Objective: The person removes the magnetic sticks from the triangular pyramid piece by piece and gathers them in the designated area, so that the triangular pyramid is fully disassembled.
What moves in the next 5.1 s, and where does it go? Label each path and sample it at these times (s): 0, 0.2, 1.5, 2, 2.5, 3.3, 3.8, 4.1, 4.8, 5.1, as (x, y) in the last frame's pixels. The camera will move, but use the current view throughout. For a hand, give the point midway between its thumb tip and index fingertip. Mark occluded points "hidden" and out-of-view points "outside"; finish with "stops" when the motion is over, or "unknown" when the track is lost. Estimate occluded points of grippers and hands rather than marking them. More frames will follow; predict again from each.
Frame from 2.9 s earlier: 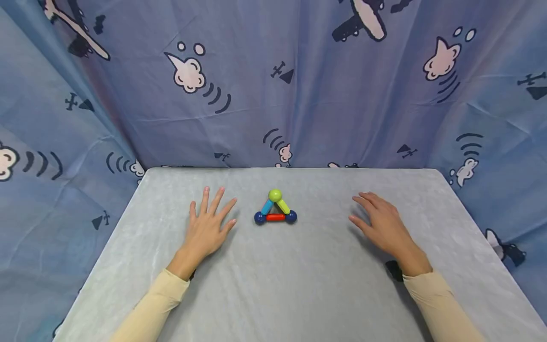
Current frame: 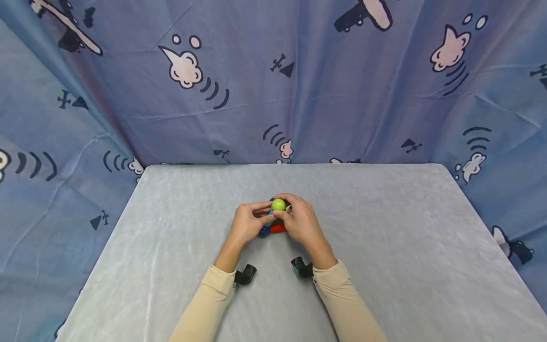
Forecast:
green magnetic ball: (279, 205) (278, 205) (284, 202) (285, 203) (300, 202) (320, 200) (326, 201) (328, 202) (329, 195) (329, 195)
left hand: (284, 210) (283, 210) (285, 212) (287, 211) (287, 212) (276, 221) (273, 225) stops
right hand: (283, 205) (282, 206) (289, 199) (290, 201) (305, 200) (324, 199) (331, 200) (333, 201) (334, 194) (334, 194)

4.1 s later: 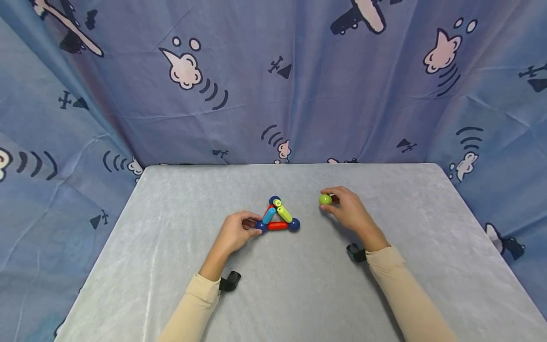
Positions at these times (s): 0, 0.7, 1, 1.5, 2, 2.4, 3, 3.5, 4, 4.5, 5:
right hand: (331, 199) (332, 193) (331, 193) (330, 189) (321, 191) (306, 204) (291, 214) (290, 213) (292, 213) (297, 212) (299, 211)

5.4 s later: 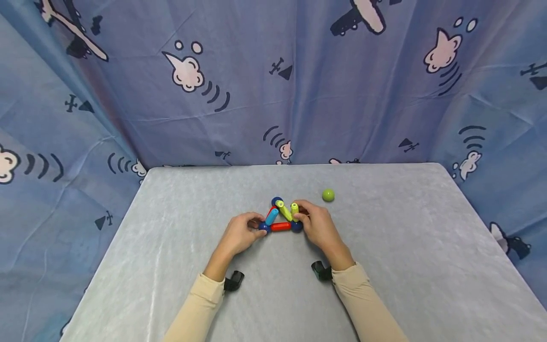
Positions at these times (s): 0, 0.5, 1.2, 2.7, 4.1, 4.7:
lime green magnetic stick: (295, 210) (300, 208) (297, 207) (309, 202) (349, 208) (349, 206)
right hand: (302, 210) (306, 207) (303, 206) (314, 202) (356, 211) (356, 208)

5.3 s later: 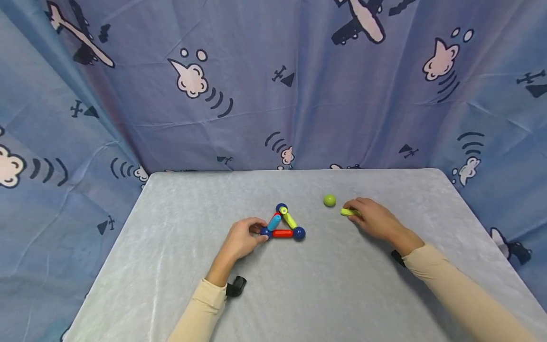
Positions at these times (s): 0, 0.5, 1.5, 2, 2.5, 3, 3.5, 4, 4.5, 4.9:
right hand: (356, 214) (357, 213) (355, 214) (354, 214) (354, 209) (321, 209) (298, 208) (289, 212) (289, 208) (290, 205)

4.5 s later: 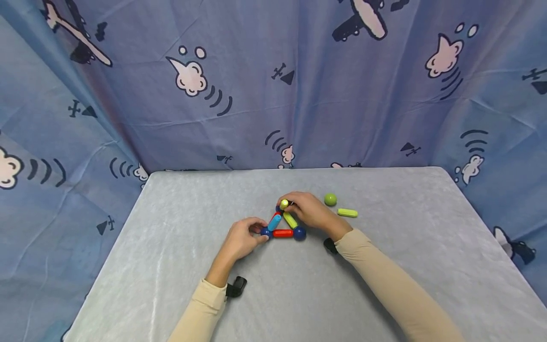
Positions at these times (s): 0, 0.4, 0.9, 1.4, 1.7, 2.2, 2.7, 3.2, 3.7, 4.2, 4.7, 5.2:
lime green magnetic stick: (285, 204) (285, 202) (285, 202) (290, 202) (297, 204) (307, 208) (316, 210) (325, 210) (337, 208) (347, 214) stops
right hand: (290, 208) (291, 204) (294, 204) (299, 204) (305, 206) (316, 210) (325, 211) (333, 212) (346, 210) (358, 215) stops

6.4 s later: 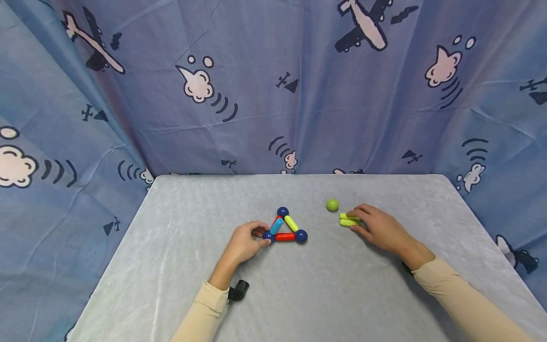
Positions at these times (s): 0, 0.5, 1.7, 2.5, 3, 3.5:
right hand: (358, 223) (358, 223) (337, 222) (288, 226) (290, 229) (293, 229)

